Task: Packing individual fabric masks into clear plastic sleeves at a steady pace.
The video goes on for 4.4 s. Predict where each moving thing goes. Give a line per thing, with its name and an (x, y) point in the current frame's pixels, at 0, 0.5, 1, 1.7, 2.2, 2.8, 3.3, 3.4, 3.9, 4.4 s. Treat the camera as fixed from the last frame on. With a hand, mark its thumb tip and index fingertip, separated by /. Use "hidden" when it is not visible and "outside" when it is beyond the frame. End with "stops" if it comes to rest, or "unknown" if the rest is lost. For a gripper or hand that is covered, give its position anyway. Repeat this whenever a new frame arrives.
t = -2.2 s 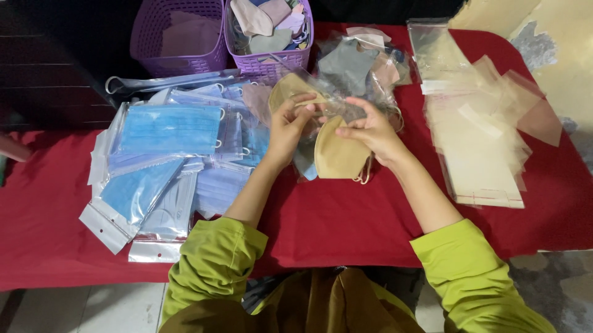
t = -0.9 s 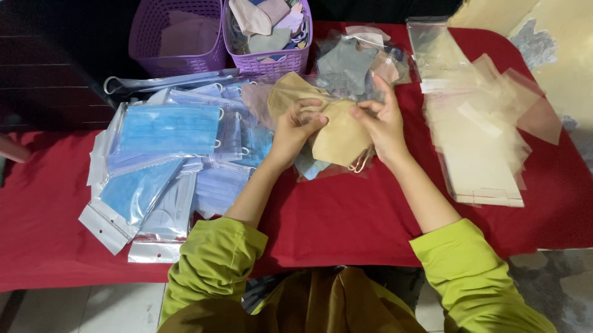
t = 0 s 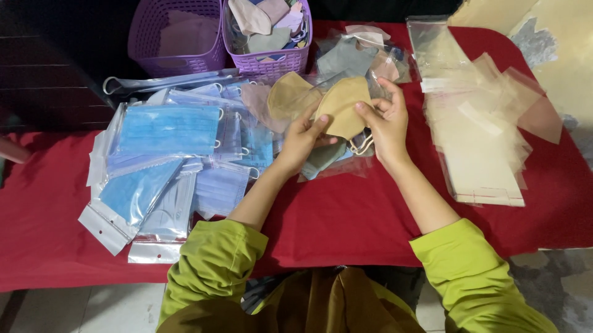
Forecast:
tan fabric mask: (343, 107) (338, 113) (332, 107) (331, 96) (341, 89) (325, 103) (323, 106) (321, 106) (312, 102) (307, 102)
clear plastic sleeve: (341, 100) (337, 103) (334, 95) (335, 86) (341, 80) (331, 96) (327, 99) (325, 100) (319, 101) (314, 102)
left hand: (324, 117)/(322, 98) (333, 124)/(320, 82) (323, 116)/(299, 77) (329, 128)/(326, 115) (336, 131)/(340, 133) (347, 136)/(334, 119) (346, 130)/(332, 117) (334, 127)/(326, 113) (324, 111)/(340, 115) (336, 116)/(331, 126)
right hand: (357, 103)/(380, 78) (352, 110)/(372, 83) (344, 117)/(347, 110) (348, 114)/(351, 107) (356, 111)/(358, 105) (343, 118)/(345, 109) (344, 121)/(345, 109) (341, 125)/(342, 110) (344, 113)/(352, 90) (344, 118)/(358, 88)

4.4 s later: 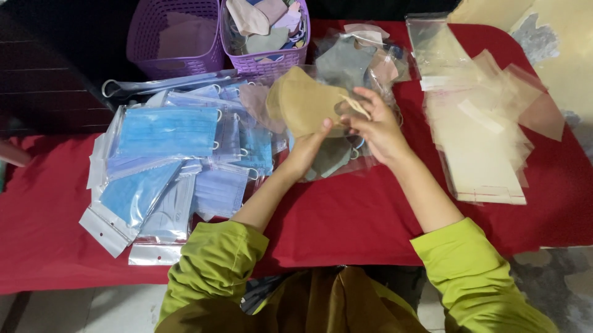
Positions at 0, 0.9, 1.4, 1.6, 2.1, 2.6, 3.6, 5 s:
tan fabric mask: (306, 102) (337, 105) stops
clear plastic sleeve: (312, 102) (326, 113) stops
light grey fabric mask: (267, 40) (278, 24) (281, 6) outside (325, 110) (323, 113) (321, 123) (325, 121)
clear plastic sleeve: hidden hidden hidden hidden hidden (495, 101) (318, 97) (273, 74)
left hand: (335, 115)/(330, 126) (290, 30)/(277, 36) (266, 21)/(269, 1) (261, 9)/outside (339, 123)/(358, 97) (331, 142)/(343, 115) (323, 107)/(309, 87) (294, 93)/(272, 79)
right hand: (343, 118)/(357, 88) (311, 154)/(309, 121) (312, 155)/(309, 124) (319, 150)/(316, 126) (435, 80)/(459, 70) (479, 106)/(499, 102) (354, 107)/(360, 108) (336, 133)/(341, 108)

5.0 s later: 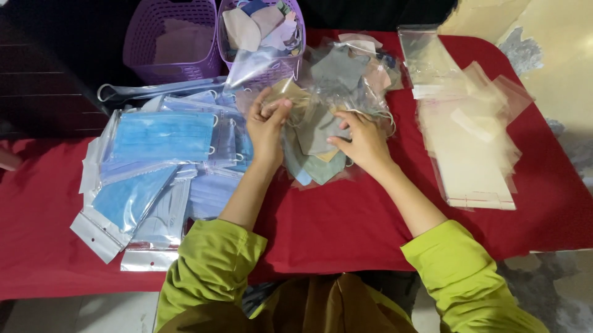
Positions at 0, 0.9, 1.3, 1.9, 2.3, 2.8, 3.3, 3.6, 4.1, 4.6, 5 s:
light grey fabric mask: (321, 130) (318, 132) (319, 133) (316, 134) (319, 134) (345, 127) (344, 160) (338, 160) (340, 119) (341, 119) (335, 129)
clear plastic sleeve: (269, 83) (277, 94) (277, 95) (276, 94) (277, 92) (275, 93) (275, 93) (274, 93) (278, 93) (290, 91) (309, 103)
left hand: (290, 103)/(268, 88) (294, 103)/(276, 89) (295, 104)/(276, 88) (294, 104)/(277, 90) (295, 105)/(279, 91) (295, 105)/(278, 90) (295, 104)/(278, 88) (294, 104)/(277, 90) (296, 105)/(278, 89) (306, 112)/(288, 91) (310, 113)/(299, 87)
right hand: (332, 142)/(336, 117) (330, 153)/(325, 134) (329, 161)/(325, 141) (325, 153)/(327, 150) (322, 157)/(323, 146) (342, 124)/(342, 116) (341, 133)/(343, 114) (345, 171)/(334, 129) (347, 117)/(353, 108) (349, 112)/(355, 112) (337, 129)/(350, 106)

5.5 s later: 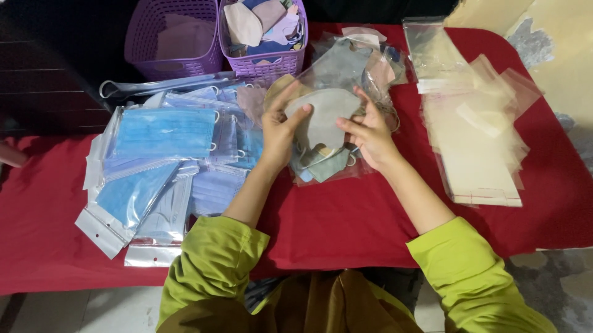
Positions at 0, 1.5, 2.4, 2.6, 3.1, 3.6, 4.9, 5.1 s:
light grey fabric mask: (322, 117) (325, 108) (331, 105) (330, 110) (324, 102) (326, 101) (343, 85) (343, 86)
clear plastic sleeve: (322, 102) (325, 98) (329, 90) (328, 95) (321, 91) (328, 86) (344, 76) (345, 77)
left hand: (309, 109)/(296, 83) (320, 115)/(270, 67) (308, 112)/(260, 76) (314, 111)/(272, 72) (328, 121)/(321, 107) (303, 108)/(309, 110) (334, 127)/(339, 137) (336, 128)/(343, 141)
right hand: (339, 121)/(357, 89) (337, 122)/(341, 110) (342, 118)/(347, 118) (341, 117)/(342, 120) (345, 114)/(341, 116) (344, 117)/(341, 106) (364, 104)/(359, 97) (366, 103)/(362, 97)

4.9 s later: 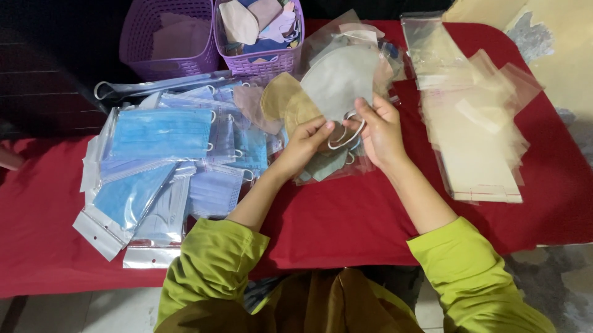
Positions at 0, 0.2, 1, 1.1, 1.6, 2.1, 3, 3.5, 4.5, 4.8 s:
light grey fabric mask: (340, 81) (340, 82) (323, 100) (328, 101) (330, 103) (325, 108) (288, 97) (282, 103) stops
clear plastic sleeve: (341, 72) (342, 73) (326, 91) (331, 91) (332, 95) (325, 104) (290, 97) (284, 98) stops
pale pink fabric mask: (238, 22) (238, 22) (238, 22) (238, 22) (238, 22) (238, 22) (238, 22) (238, 22) outside (323, 5)
left hand: (332, 124)/(337, 134) (334, 125)/(341, 138) (330, 117)/(321, 107) (337, 124)/(329, 111) (341, 138)/(337, 119) (337, 125)/(327, 110) (306, 102)/(336, 121) (338, 119)/(345, 116) (260, 15)/outside (295, 21)/outside
right hand: (362, 100)/(357, 93) (364, 99)/(360, 93) (346, 111)/(342, 104) (354, 104)/(348, 103) (336, 120)/(344, 114) (333, 121)/(340, 120) (356, 103)/(357, 75) (357, 99)/(353, 88) (375, 100)/(372, 86) (464, 87)/(469, 69)

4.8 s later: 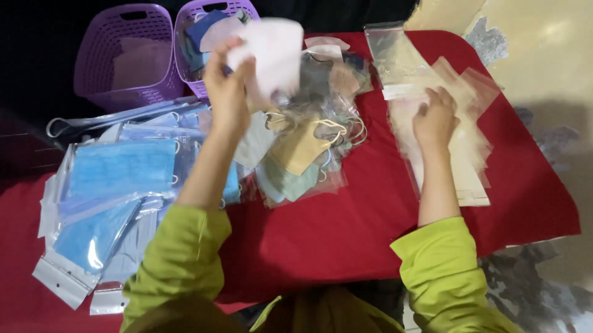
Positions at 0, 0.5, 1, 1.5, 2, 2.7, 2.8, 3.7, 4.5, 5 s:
pale pink fabric mask: (271, 56) (293, 161) (292, 175) (292, 175) (292, 175) (292, 175) (292, 175) (306, 166) (303, 151) (299, 154)
clear plastic sleeve: (443, 97) (441, 96) (311, 133) (286, 131) (294, 144) (294, 146) (289, 145) (261, 146) (247, 135) (255, 140)
left hand: (250, 65)/(240, 43) (277, 147)/(285, 141) (306, 185)/(288, 120) (262, 134)/(260, 124) (283, 146)/(278, 145) (261, 133)/(285, 119) (280, 141)/(271, 116) (233, 121)/(229, 121) (259, 127)/(254, 124) (272, 134)/(268, 127)
right hand: (424, 110)/(427, 92) (421, 117)/(422, 114) (306, 148)/(305, 149) (293, 168)/(298, 167) (315, 139)/(332, 100) (311, 147)/(306, 158) (303, 151)/(304, 154) (319, 146)/(320, 134) (319, 130)/(330, 113) (315, 134)/(328, 109)

